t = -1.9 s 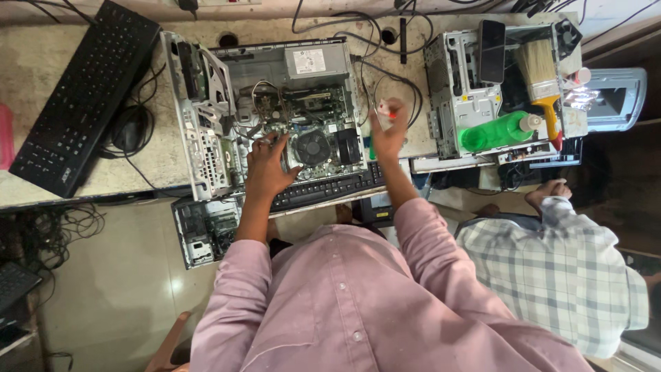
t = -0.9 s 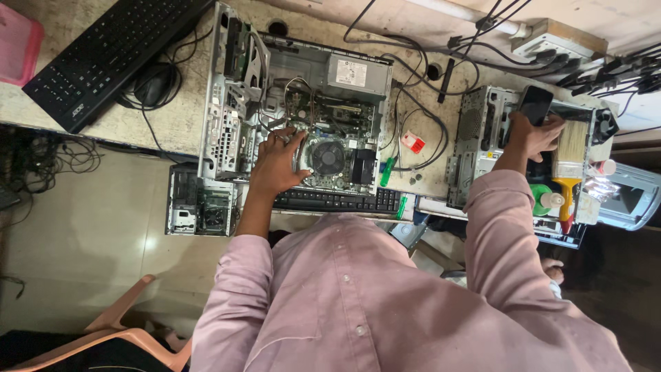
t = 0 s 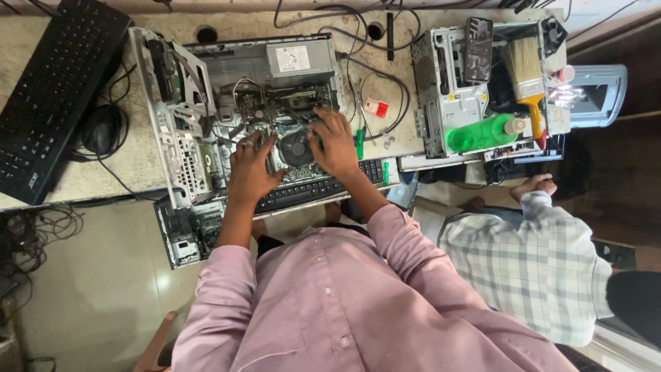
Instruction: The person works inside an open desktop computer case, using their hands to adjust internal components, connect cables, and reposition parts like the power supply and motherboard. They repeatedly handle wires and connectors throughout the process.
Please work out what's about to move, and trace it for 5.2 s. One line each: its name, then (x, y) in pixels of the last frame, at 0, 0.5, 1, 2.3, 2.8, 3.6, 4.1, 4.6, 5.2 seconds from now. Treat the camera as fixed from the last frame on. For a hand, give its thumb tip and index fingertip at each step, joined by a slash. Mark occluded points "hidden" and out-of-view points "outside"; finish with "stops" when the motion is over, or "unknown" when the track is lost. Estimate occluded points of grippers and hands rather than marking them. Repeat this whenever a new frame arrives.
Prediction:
left hand: (285, 174)/(275, 137) (287, 174)/(275, 138) (287, 174)/(275, 138) (272, 166)/(260, 136) (273, 163)/(260, 136) stops
right hand: (311, 137)/(311, 126) (326, 127)/(327, 109) (332, 124)/(328, 114) (318, 130)/(327, 118) stops

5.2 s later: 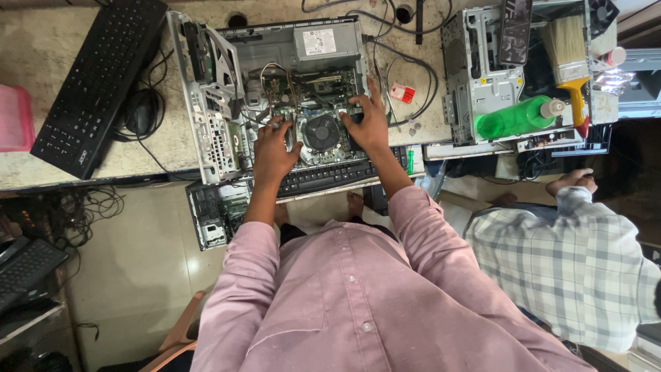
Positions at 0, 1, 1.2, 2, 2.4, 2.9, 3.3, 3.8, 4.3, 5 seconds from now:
black internal cable: hidden hidden hidden (257, 112) (272, 61) hidden hidden hidden hidden hidden
left hand: (301, 146)/(289, 124) (300, 146)/(288, 124) (292, 142)/(280, 123) (284, 140)/(274, 125) (287, 140)/(279, 127) (288, 140)/(281, 129) stops
right hand: (342, 115)/(353, 103) (342, 115)/(351, 103) (344, 109)/(352, 103) (263, 132)/(261, 121) (307, 105)/(294, 108) (356, 112)/(357, 94) (341, 124)/(339, 109) (344, 119)/(340, 114) stops

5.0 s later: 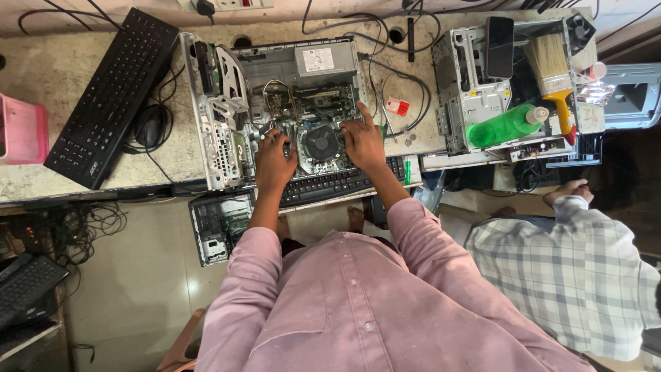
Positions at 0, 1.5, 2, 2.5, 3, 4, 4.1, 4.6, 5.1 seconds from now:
right hand: (345, 131)/(341, 127) (345, 130)/(341, 127) (346, 130)/(341, 127) (350, 123)/(344, 119) (365, 215)/(360, 195) (362, 219)/(361, 213) (363, 218)/(363, 213) (373, 195)/(381, 191) (376, 194)/(380, 191)

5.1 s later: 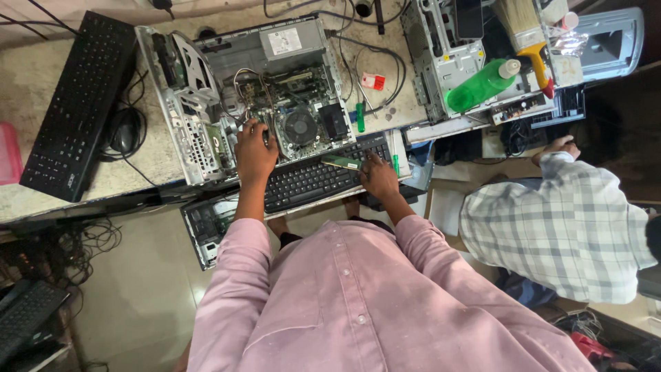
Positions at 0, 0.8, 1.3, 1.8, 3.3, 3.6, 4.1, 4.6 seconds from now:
left hand: (273, 139)/(265, 128) (270, 138)/(261, 129) (266, 139)/(261, 132) (270, 145)/(262, 129) (281, 143)/(279, 127) stops
right hand: (361, 175)/(365, 172) (328, 107)/(333, 105) (317, 113)/(329, 93) (317, 115)/(326, 101) (325, 108)/(328, 101) (324, 111)/(328, 102) (324, 112)/(327, 103) (326, 110)/(324, 105)

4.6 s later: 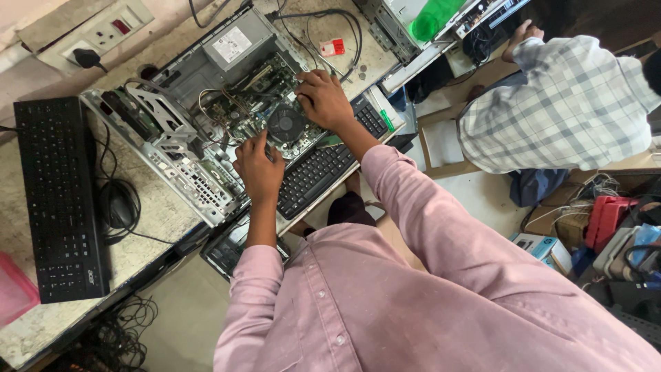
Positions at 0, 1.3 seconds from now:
left hand: (274, 151)/(265, 132) (246, 208)/(251, 208)
right hand: (301, 99)/(298, 94) (319, 93)/(313, 72)

